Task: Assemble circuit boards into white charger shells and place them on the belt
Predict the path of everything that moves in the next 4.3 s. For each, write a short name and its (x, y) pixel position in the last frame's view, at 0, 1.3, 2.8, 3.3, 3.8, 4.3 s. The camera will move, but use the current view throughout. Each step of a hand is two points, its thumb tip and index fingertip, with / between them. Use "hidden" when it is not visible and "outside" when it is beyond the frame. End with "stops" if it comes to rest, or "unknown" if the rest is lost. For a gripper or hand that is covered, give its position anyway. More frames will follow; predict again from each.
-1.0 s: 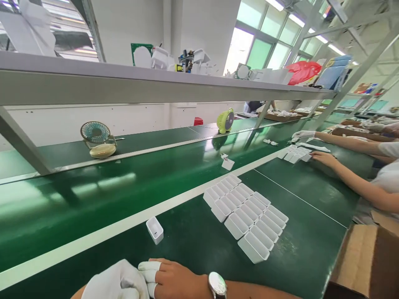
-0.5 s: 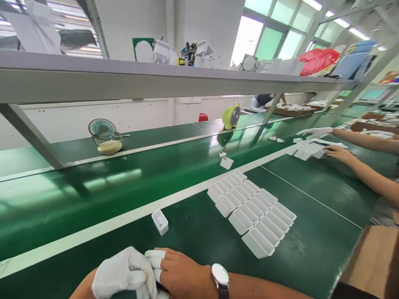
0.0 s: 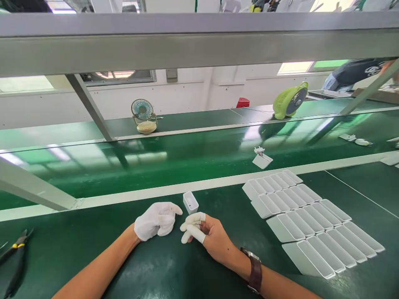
white charger shell: (190, 203) (190, 203) (187, 205) (176, 202) (181, 203) (183, 205)
left hand: (173, 217)/(181, 214) (177, 222)/(185, 216) (185, 211)/(180, 213) (177, 206)/(173, 199) (181, 208)/(178, 197) (181, 207)/(180, 193)
right hand: (185, 225)/(186, 223) (176, 278)/(185, 273) (177, 270)/(174, 268) (201, 204)/(196, 193) (176, 264)/(175, 256) (176, 266)/(178, 258)

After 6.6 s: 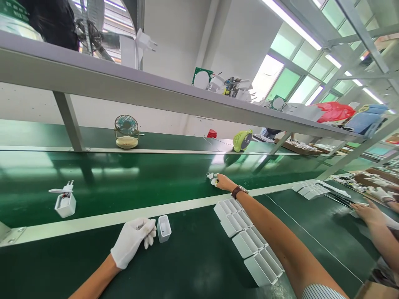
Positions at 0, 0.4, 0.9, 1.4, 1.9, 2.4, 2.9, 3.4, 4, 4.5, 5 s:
white charger shell: (164, 228) (164, 228) (163, 228) (156, 234) (147, 267) (144, 271) (146, 268) (146, 268) (145, 268) (150, 284) (150, 267)
circuit board with white plug cap: (214, 181) (192, 221) (184, 266) (182, 225) (164, 270) (155, 274) (155, 270) (155, 269) (154, 268) (152, 269) (150, 260)
left hand: (156, 218)/(154, 233) (154, 219)/(152, 229) (168, 241)/(160, 208) (160, 248)/(158, 221) (152, 278)/(154, 244) (152, 277)/(154, 244) (151, 279)/(155, 244) (151, 276)/(155, 244) (152, 276)/(155, 244) (154, 272)/(157, 250) (148, 255)/(152, 237)
right hand: (209, 180)/(211, 177) (194, 226)/(189, 215) (192, 263)/(179, 243) (185, 232)/(183, 206) (175, 270)/(167, 253) (169, 275)/(162, 250) (169, 272)/(160, 246) (167, 272)/(160, 244) (167, 272)/(161, 243) (172, 267)/(166, 246) (164, 271)/(152, 261)

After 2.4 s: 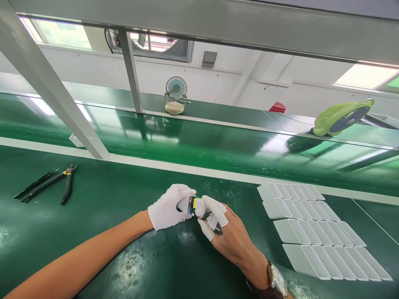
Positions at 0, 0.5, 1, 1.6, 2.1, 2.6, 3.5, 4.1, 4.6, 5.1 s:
white charger shell: (185, 205) (186, 204) (186, 205) (185, 204) (188, 215) (190, 205) (188, 197) (193, 198) (193, 199) (182, 185)
circuit board with white plug cap: (198, 207) (197, 205) (197, 205) (197, 204) (195, 204) (192, 199) (190, 196) (196, 188) (191, 191) (181, 180)
left hand: (189, 212)/(194, 192) (188, 213)/(194, 192) (188, 211)/(194, 192) (189, 212)/(195, 192) (192, 210)/(195, 197) (188, 197)/(192, 187) (184, 189)/(185, 177) (193, 205)/(192, 184) (191, 203)/(191, 186) (185, 187)/(181, 182)
right hand: (205, 216)/(202, 196) (205, 214)/(201, 193) (204, 213)/(201, 191) (203, 213)/(202, 191) (208, 211)/(205, 195) (200, 212)/(192, 202) (196, 203)/(189, 195) (201, 194)/(194, 190) (201, 195)/(193, 191) (198, 209)/(193, 199)

